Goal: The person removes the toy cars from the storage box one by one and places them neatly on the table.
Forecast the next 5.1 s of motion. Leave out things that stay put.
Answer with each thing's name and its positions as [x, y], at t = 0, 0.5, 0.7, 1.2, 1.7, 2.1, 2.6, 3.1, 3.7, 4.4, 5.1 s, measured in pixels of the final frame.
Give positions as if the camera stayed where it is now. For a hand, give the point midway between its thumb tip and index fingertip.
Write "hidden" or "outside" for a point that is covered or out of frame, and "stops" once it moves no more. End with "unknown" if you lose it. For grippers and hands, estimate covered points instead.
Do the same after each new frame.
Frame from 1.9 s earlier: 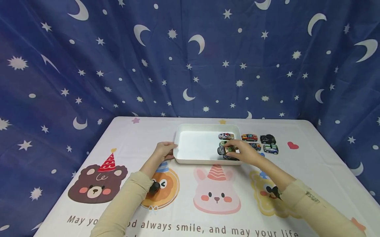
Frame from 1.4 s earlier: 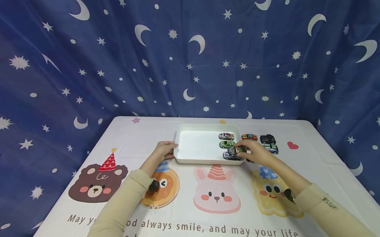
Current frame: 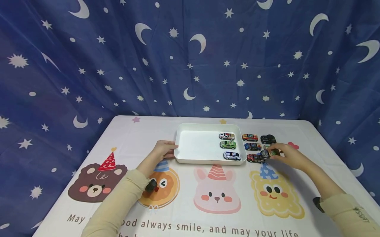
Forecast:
dark green and grey toy car: [271, 153] [277, 157] [277, 158] stops
right hand: [268, 154] [274, 158] [274, 159] [274, 160] [273, 156] [264, 149] [254, 144] [245, 138] [235, 134] [224, 134] [225, 136]

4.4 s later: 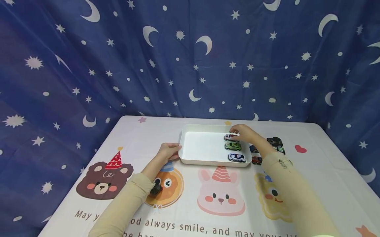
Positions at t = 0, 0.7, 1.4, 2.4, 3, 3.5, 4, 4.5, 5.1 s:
white and red toy car: [232, 138] [231, 138] [231, 136] [230, 136] [235, 137] [243, 138] [253, 139] [264, 139] [281, 141]
right hand: [229, 136] [230, 138] [229, 137] [227, 137] [232, 138] [239, 138] [249, 139] [261, 139] [277, 141]

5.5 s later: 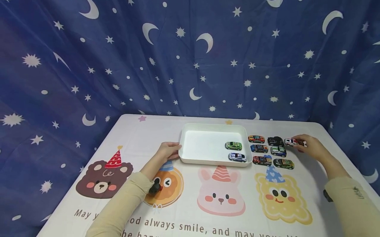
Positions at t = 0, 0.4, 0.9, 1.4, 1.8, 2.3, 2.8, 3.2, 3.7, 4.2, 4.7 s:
right hand: [292, 143] [294, 145] [292, 144] [282, 137] [268, 135] [244, 138] [233, 142] stops

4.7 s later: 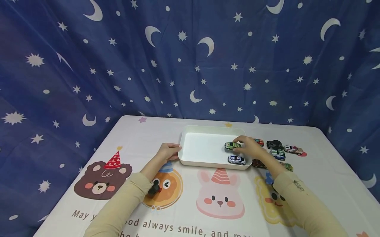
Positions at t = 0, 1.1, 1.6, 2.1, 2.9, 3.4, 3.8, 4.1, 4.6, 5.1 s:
light green toy car: [233, 146] [236, 145] [247, 146] [259, 149] [281, 154] [295, 156] stops
right hand: [233, 146] [236, 146] [247, 146] [259, 148] [282, 153] [294, 156] stops

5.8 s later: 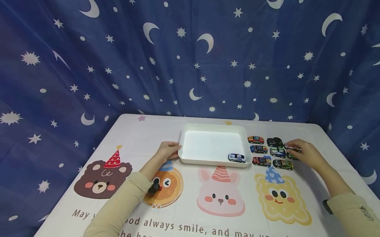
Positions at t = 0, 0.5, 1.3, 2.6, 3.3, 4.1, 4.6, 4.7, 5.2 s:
white and blue toy car: [237, 157] [237, 157] [237, 157] [236, 157] [237, 157] [235, 154] [238, 152] [239, 152] [244, 150]
right hand: [285, 148] [271, 145] [250, 145] [232, 155] [234, 157] [232, 154] [234, 153] [235, 153] [241, 150]

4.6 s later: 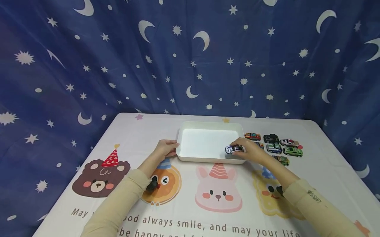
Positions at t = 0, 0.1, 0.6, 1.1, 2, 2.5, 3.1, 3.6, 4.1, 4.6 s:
white and blue toy car: [235, 149] [236, 149] [241, 147] [252, 149] [282, 155] [295, 158] [300, 162] stops
right hand: [230, 150] [232, 150] [237, 147] [248, 149] [276, 155] [289, 158] [295, 162] stops

